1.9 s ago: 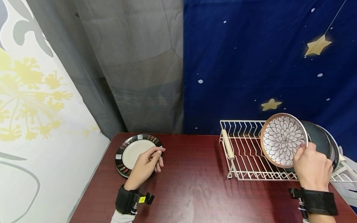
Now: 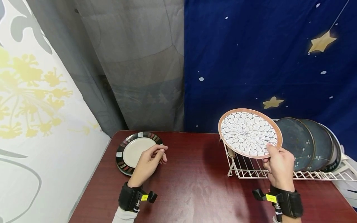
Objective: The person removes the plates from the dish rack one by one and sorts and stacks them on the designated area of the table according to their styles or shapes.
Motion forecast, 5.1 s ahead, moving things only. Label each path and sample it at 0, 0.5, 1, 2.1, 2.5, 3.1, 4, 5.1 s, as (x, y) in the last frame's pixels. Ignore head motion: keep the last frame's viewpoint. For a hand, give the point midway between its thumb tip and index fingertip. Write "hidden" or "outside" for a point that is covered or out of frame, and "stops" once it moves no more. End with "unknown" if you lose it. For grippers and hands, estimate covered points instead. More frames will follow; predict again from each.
white petal-pattern plate with orange rim: (250, 133) (236, 135) (223, 137) (211, 140) (207, 140) (194, 140) (168, 141) (150, 145)
left hand: (168, 149) (172, 143) (179, 137) (193, 140) (190, 140) (178, 140) (153, 144) (136, 149)
right hand: (270, 146) (257, 145) (245, 145) (233, 146) (231, 148) (237, 145) (252, 149) (275, 156)

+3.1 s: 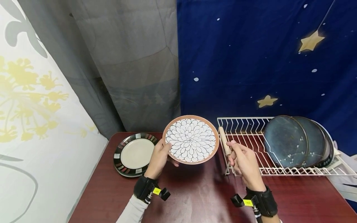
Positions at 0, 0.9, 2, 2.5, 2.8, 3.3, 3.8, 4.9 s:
white petal-pattern plate with orange rim: (191, 139) (165, 142) (147, 145) (143, 149) (140, 150) stops
left hand: (174, 140) (150, 144) (134, 150) (130, 155) (129, 157) (129, 158) (129, 158) (123, 153)
right hand: (233, 143) (247, 147) (270, 153) (286, 147) (304, 147) (308, 150) (305, 154) (307, 157)

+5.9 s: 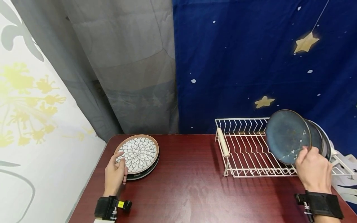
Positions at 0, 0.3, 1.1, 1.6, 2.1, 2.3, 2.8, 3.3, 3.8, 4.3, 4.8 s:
blue plate with white blossoms: (288, 137) (289, 134) (276, 134) (263, 134) (251, 132) (245, 132) (231, 133) (215, 136) (201, 141) (191, 147) (190, 151)
left hand: (126, 155) (126, 155) (129, 155) (133, 151) (142, 147) (148, 144) (168, 139) (183, 138) (182, 141) (173, 146) (173, 152)
right hand: (311, 152) (313, 149) (298, 150) (285, 147) (274, 146) (269, 146) (255, 145) (240, 147) (227, 152) (215, 152) (212, 155)

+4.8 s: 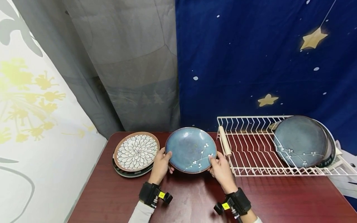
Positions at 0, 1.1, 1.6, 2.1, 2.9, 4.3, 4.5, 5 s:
left hand: (174, 150) (174, 157) (174, 156) (173, 150) (181, 151) (180, 151) (181, 151) (182, 152)
right hand: (213, 154) (212, 159) (211, 159) (209, 158) (263, 147) (323, 155) (322, 156) (318, 153)

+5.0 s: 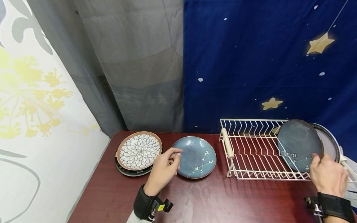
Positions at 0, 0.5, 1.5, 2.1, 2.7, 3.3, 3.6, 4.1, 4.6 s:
blue plate with white blossoms: (300, 146) (307, 143) (295, 140) (279, 140) (271, 139) (258, 136) (249, 135) (237, 136) (222, 139)
right hand: (322, 158) (331, 156) (318, 156) (301, 152) (294, 149) (282, 150) (273, 149) (261, 149) (247, 149)

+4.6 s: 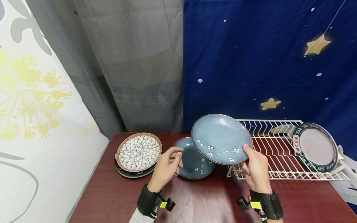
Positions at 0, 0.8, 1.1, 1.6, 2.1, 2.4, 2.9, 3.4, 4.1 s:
blue plate with white blossoms: (222, 139) (201, 146) (199, 147) (196, 150) (194, 154) (193, 156) stops
left hand: (186, 152) (181, 146) (179, 147) (178, 151) (177, 153) stops
right hand: (247, 149) (224, 154) (223, 157) (217, 157) (217, 154) (216, 156) (217, 158) (217, 159) (213, 158)

